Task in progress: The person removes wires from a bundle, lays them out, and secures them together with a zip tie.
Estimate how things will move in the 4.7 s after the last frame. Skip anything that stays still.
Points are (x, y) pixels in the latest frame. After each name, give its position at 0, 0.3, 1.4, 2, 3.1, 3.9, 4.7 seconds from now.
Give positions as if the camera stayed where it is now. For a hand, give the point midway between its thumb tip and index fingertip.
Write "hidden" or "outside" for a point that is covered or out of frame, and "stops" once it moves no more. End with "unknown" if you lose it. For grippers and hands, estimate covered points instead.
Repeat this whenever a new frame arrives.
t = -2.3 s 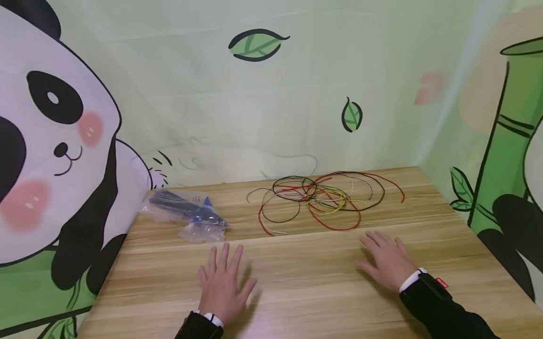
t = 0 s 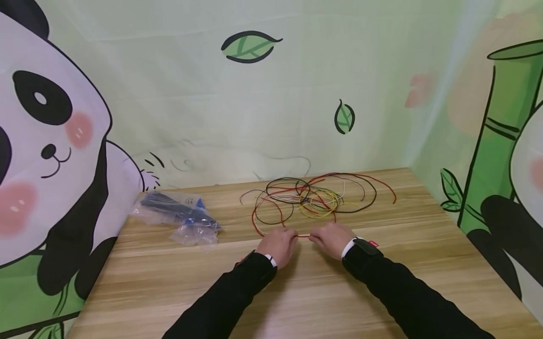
red wire: (305, 235) (305, 236) (306, 238) (305, 244) (296, 259) (288, 254) (288, 254)
left hand: (293, 233) (290, 235) (274, 242) (268, 253) (255, 268) (229, 264) (195, 264)
right hand: (306, 234) (310, 234) (328, 227) (337, 227) (354, 228) (369, 228) (382, 233)

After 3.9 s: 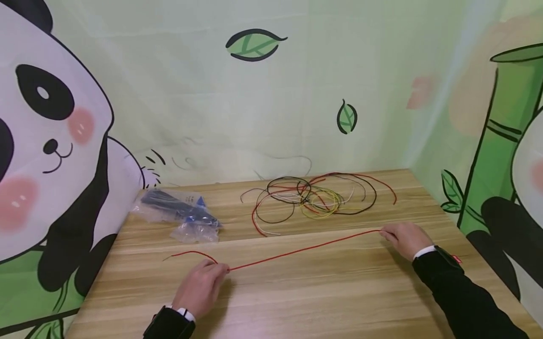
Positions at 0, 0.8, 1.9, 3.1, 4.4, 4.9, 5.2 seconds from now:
left hand: (230, 263) (196, 263) (185, 265) (191, 272) (172, 262) (244, 258) (273, 257)
right hand: (370, 228) (383, 233) (382, 238) (377, 247) (387, 231) (339, 226) (323, 223)

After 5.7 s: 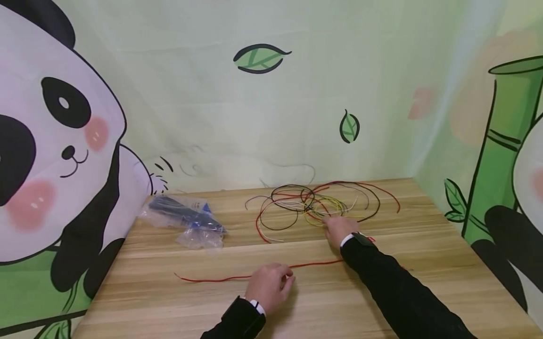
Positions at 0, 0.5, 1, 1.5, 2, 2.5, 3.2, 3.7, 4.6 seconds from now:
yellow wire: (324, 223) (324, 223) (321, 222) (314, 232) (317, 240) (317, 245) (317, 247) (312, 241) (298, 248)
left hand: (288, 269) (288, 268) (286, 267) (285, 257) (293, 241) (289, 245) (267, 242) (248, 246) (222, 261)
right hand: (319, 223) (319, 224) (311, 226) (298, 236) (294, 239) (301, 246) (314, 242) (322, 238) (332, 232)

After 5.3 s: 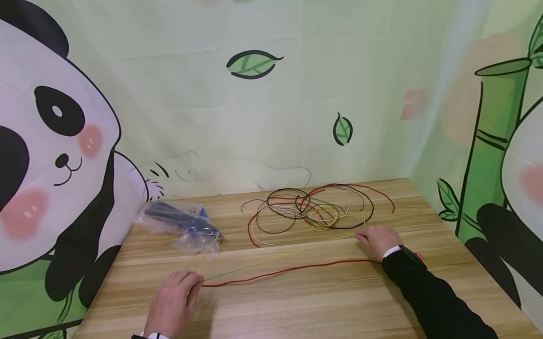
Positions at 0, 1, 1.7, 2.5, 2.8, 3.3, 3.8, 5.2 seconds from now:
yellow wire: (293, 253) (300, 253) (299, 251) (294, 266) (292, 260) (281, 246) (283, 253) (289, 268)
left hand: (205, 273) (212, 274) (203, 268) (209, 264) (202, 260) (188, 262) (180, 266) (190, 268)
right hand: (346, 231) (377, 225) (389, 224) (328, 239) (326, 240) (342, 226) (366, 237) (365, 246)

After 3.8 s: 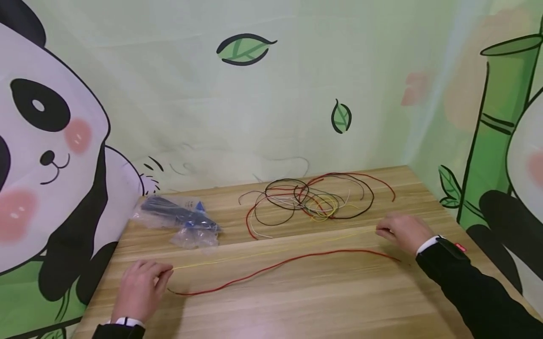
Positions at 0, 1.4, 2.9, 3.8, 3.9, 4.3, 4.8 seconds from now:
yellow wire: (282, 246) (288, 261) (288, 261) (296, 259) stops
left hand: (177, 262) (188, 263) (180, 256) (184, 260) (185, 259) (194, 254) (239, 277)
right hand: (366, 228) (365, 237) (367, 235) (366, 235) (366, 234) (345, 234) (297, 250)

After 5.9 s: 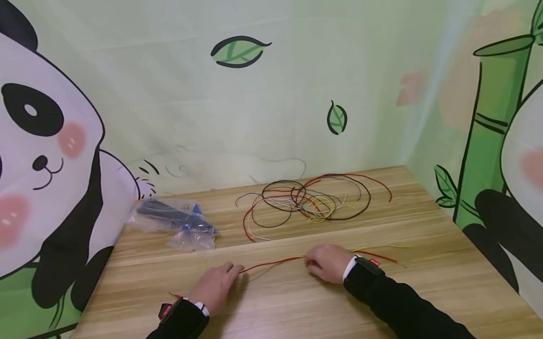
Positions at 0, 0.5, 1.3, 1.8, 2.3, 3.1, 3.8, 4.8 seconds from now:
left hand: (235, 268) (235, 271) (230, 282) (222, 280) (225, 264) (261, 230) (256, 231) (251, 229)
right hand: (302, 261) (304, 261) (307, 259) (327, 244) (381, 213) (277, 238) (265, 234) (282, 227)

